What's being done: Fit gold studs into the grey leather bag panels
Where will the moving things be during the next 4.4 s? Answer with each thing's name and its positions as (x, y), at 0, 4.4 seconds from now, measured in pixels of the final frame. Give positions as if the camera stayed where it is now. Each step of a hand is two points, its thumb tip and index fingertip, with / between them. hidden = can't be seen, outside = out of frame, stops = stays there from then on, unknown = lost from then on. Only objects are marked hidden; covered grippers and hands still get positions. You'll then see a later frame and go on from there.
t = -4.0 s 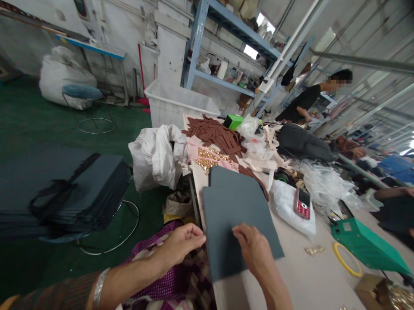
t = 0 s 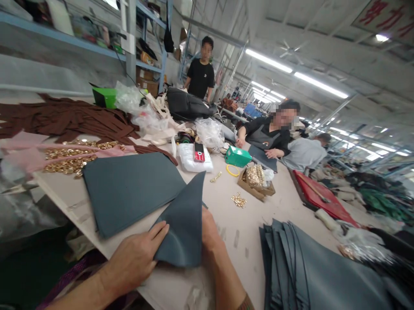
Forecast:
grey leather panel: (184, 226) (177, 231)
left hand: (145, 254)/(168, 228) (148, 256)/(165, 239)
right hand: (187, 213)/(187, 211) (161, 232)/(165, 230)

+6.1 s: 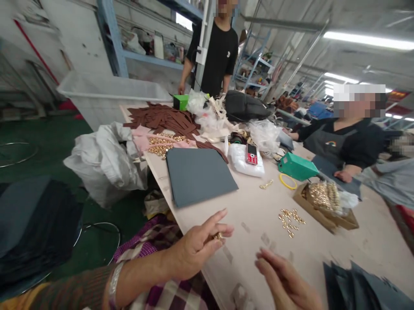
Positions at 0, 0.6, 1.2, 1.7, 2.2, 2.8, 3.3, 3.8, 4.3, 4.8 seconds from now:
grey leather panel: (199, 175) (199, 175) (199, 175) (197, 184) (194, 210) (197, 211) (229, 226) (234, 229) (235, 226) (230, 224)
left hand: (220, 244)/(226, 212) (201, 235)/(215, 208) (191, 215)/(200, 197) (170, 211)/(170, 213) (180, 214)/(184, 219) (181, 208)/(184, 225) (199, 233)/(219, 219) (200, 236)/(218, 222) (210, 246)/(219, 227) (210, 247)/(214, 233)
right hand: (252, 261)/(250, 250) (207, 229)/(205, 225) (197, 210)/(193, 209) (202, 198)/(198, 204) (189, 207)/(192, 212) (190, 208)/(192, 211) unknown

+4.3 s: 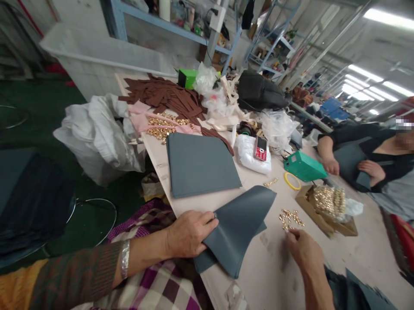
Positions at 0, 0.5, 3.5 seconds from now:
left hand: (207, 243)/(218, 225) (207, 244)/(213, 230) (180, 226)/(189, 197)
right hand: (291, 233)/(289, 234) (217, 216)/(212, 220) unknown

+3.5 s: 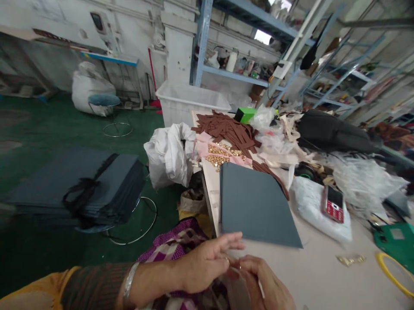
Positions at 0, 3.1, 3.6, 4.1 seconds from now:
grey leather panel: (257, 205) hidden (298, 301) (294, 300)

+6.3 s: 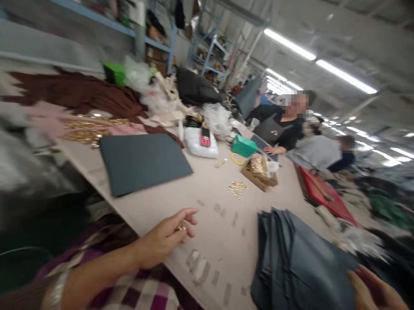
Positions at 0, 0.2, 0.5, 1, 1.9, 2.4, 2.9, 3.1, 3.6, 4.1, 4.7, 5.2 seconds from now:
grey leather panel: (144, 162) (144, 162) (144, 162) (144, 162) (141, 163) (134, 203) (136, 205) (142, 194) (168, 202) (192, 212) (191, 214) (189, 207)
handful of gold studs: (182, 228) (170, 227) (149, 221) hidden hidden hidden hidden hidden hidden hidden hidden hidden
left hand: (182, 229)/(195, 215) (173, 230)/(187, 203) (151, 227)/(162, 194) (125, 232)/(134, 194) (93, 213)/(100, 210) (102, 219)/(118, 216) (110, 200)/(118, 217) (108, 201)/(124, 211) (157, 200)/(167, 202) (156, 228)/(181, 208) (159, 234)/(179, 212) (166, 238)/(175, 222)

